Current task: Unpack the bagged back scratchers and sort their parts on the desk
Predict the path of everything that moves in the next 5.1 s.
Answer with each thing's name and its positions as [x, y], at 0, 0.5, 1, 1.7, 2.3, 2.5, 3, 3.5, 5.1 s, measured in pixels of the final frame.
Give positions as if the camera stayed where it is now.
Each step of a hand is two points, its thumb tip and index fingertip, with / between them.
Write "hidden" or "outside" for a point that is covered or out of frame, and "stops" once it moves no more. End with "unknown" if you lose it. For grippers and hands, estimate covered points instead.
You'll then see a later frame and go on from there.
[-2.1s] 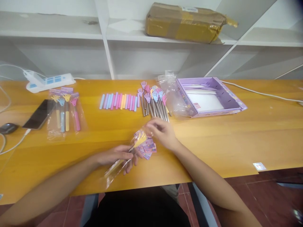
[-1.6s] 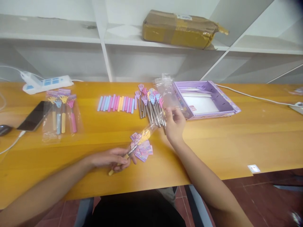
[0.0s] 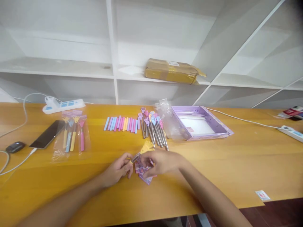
yellow-claw metal back scratcher: [140, 154] [155, 173] [155, 168] [156, 171] [156, 173] [156, 171] [173, 170] [171, 112] [160, 122]
yellow handle sleeve: [126, 165] [131, 164] [137, 162] [137, 166] [136, 165] [138, 162] [124, 145] [101, 116] [117, 121]
left hand: [132, 163]/[134, 165] [134, 170]/[134, 170] [131, 163]/[130, 165] [132, 167]/[131, 166] [134, 167]/[126, 167] [134, 165]/[124, 164] [106, 150]/[102, 154] [96, 122]/[95, 117] [88, 125]/[83, 123]
right hand: [143, 178]/[148, 171] [137, 169]/[146, 175] [139, 165]/[147, 173] [141, 168]/[149, 174] [136, 164]/[145, 177] [137, 163]/[146, 175] [160, 162]/[166, 175] [166, 118]/[171, 122] [162, 123]/[168, 129]

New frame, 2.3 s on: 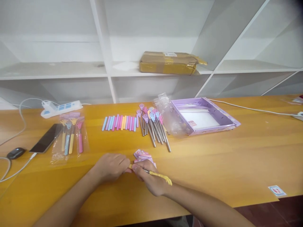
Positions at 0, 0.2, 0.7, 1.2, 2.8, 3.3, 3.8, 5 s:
yellow-claw metal back scratcher: [152, 173] [153, 171] [169, 171] [167, 106] [156, 119] stops
yellow handle sleeve: [129, 166] [130, 164] [102, 150] [91, 118] [108, 122] stops
pink-claw metal back scratcher: [79, 129] [79, 129] [79, 129] [79, 129] hidden [88, 126] [119, 133] [113, 129]
pink handle sleeve: [80, 143] [80, 143] [80, 143] [80, 143] [80, 143] [87, 142] [100, 151] [89, 151]
clear plastic bag: [82, 138] [82, 138] [82, 138] [82, 138] [82, 138] [87, 137] [109, 140] [107, 134]
purple label card: [80, 119] [80, 119] [80, 119] [80, 119] [80, 119] [88, 117] [134, 119] [146, 145]
left hand: [131, 168]/[123, 168] [131, 165]/[122, 164] [101, 152]/[98, 156] [93, 123]/[91, 118] [86, 127]/[81, 126] [93, 125]/[87, 124] [131, 132]/[132, 129] [125, 132]/[125, 130]
right hand: [132, 164]/[143, 177] [133, 163]/[144, 175] [156, 162]/[164, 175] [163, 114]/[169, 118] [160, 119]/[166, 126] [158, 122]/[165, 128] [138, 123]/[145, 119] [147, 140]/[152, 141]

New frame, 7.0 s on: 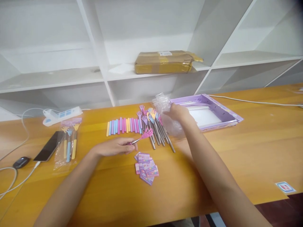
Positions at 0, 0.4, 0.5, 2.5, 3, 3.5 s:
pink-claw metal back scratcher: [143, 136] [143, 124] [147, 127] [160, 104] [151, 116] [153, 117]
pink handle sleeve: hidden [127, 133] [128, 136] hidden [96, 131] [96, 131]
left hand: [136, 148]/[136, 152] [133, 135]/[136, 134] [132, 136]/[134, 133] unknown
right hand: [165, 112]/[172, 107] [146, 137]/[153, 135] [139, 141]/[147, 140] [159, 109]/[165, 111] [154, 120]/[155, 121] [153, 117]/[158, 118]

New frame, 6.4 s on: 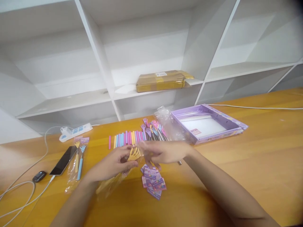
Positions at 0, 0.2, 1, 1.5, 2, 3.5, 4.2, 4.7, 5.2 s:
yellow-claw metal back scratcher: [131, 158] [132, 157] [156, 126] [153, 122] [155, 123] [148, 123] [157, 147] [147, 161] [140, 176]
yellow handle sleeve: [107, 184] [115, 181] [135, 150] [133, 146] [134, 147] [130, 142] [128, 148] [122, 149] [120, 154]
clear plastic bag: [119, 173] [125, 168] [152, 128] [160, 114] [162, 114] [172, 128] [175, 130] stops
left hand: [140, 163]/[137, 164] [140, 161]/[135, 165] [137, 156]/[134, 161] [132, 153]/[136, 155] [134, 153]/[135, 156] [127, 147]/[129, 153] [127, 147]/[123, 153] [125, 142]/[118, 150] [123, 144]/[117, 152]
right hand: [144, 164]/[136, 164] [137, 148]/[141, 157] [170, 108]/[170, 111] [170, 107]/[168, 111] [166, 114]/[165, 110] [166, 118]/[164, 118] [129, 144]/[144, 152] [127, 151]/[138, 160] [123, 162]/[131, 167]

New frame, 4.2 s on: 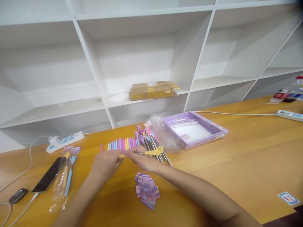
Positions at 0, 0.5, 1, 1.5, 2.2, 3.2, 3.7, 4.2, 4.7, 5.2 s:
yellow-claw metal back scratcher: [149, 153] [140, 168] [133, 184] [129, 196] [123, 193] [149, 131] [150, 134] [150, 135] [151, 135] [147, 139]
yellow handle sleeve: [122, 156] [118, 151] [112, 157] [104, 167] [94, 156] [106, 144] [107, 142] [106, 142] [108, 142] [105, 146]
left hand: [120, 155]/[116, 161] [119, 150]/[112, 158] [117, 152]/[110, 160] [114, 154]/[108, 163] [105, 148]/[101, 156] [108, 146]/[106, 145] [106, 146]/[105, 146] [105, 146]/[105, 145] [105, 145]/[102, 145] [103, 144]/[102, 145]
right hand: [123, 151]/[137, 159] [120, 159]/[131, 167] [117, 170]/[124, 175] [116, 177]/[122, 182] [114, 187]/[122, 187] [154, 137]/[154, 139] [155, 140]/[155, 139] [154, 139]/[154, 139] [153, 138]/[156, 140] [152, 138]/[157, 141]

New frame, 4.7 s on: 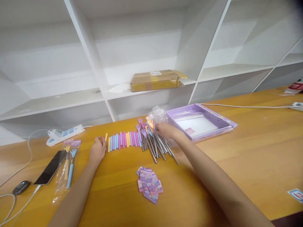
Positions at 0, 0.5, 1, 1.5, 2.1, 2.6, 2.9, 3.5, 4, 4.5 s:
blue back scratcher: [71, 166] [71, 166] [70, 171] [93, 174] [120, 170] [122, 170] [119, 169] [106, 157] [112, 174] [117, 167]
clear plastic bag: [71, 170] [71, 170] [68, 177] [91, 177] [122, 167] [124, 167] [122, 166] [111, 150] [110, 177] [148, 130]
purple label card: [76, 144] [76, 144] [76, 145] [113, 139] [134, 153] [135, 152] [133, 150] [145, 168] [144, 176] [144, 176]
left hand: [104, 139]/[102, 139] [102, 139]/[101, 139] [80, 149]/[72, 146] [112, 148]/[112, 141] [135, 167]/[137, 154] [136, 169]/[136, 153] [134, 166]/[134, 150] [120, 150]/[118, 145] [130, 165]/[127, 159] [126, 173]/[120, 174]
right hand: [154, 132]/[158, 133] [154, 132]/[159, 135] [154, 130]/[161, 136] [140, 138]/[149, 141] [133, 154]/[140, 155] [143, 141]/[142, 145] [141, 142]/[139, 144] [145, 162]/[151, 166] [129, 146]/[131, 156] [167, 107]/[161, 113]

